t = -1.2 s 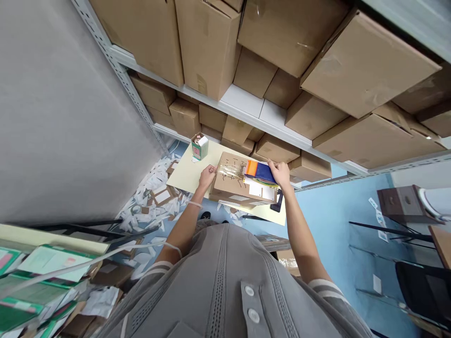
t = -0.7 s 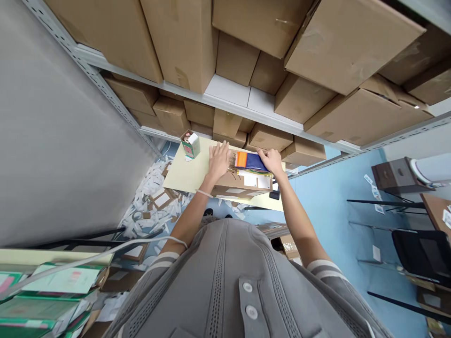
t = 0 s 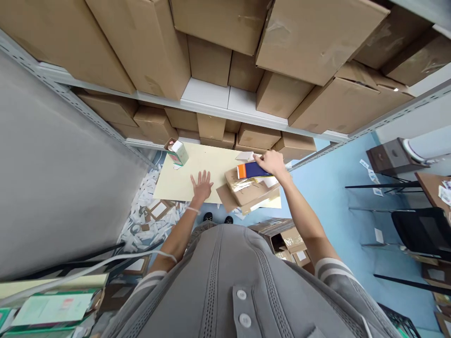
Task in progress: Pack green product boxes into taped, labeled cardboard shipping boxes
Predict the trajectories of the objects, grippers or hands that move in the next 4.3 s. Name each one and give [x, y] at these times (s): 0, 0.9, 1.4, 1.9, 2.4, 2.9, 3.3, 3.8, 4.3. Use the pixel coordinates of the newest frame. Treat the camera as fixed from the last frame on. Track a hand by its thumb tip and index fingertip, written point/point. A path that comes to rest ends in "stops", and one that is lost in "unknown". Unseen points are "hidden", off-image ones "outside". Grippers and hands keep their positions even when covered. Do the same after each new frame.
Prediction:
blue and orange tape dispenser: [253, 170] [204, 166] [201, 170] [227, 173] [230, 184] [250, 183] [296, 190] [271, 187] [270, 200]
cardboard shipping box with white labels: [250, 188] [232, 183] [223, 181] [227, 183] [230, 187] stops
right hand: [254, 155]/[262, 164] [217, 155]/[216, 170] [211, 158]/[213, 171] [231, 158]/[237, 167] [231, 170]/[237, 174] [257, 172]/[260, 185] [298, 179]/[303, 191] [270, 178]/[274, 181] [271, 188]/[274, 192]

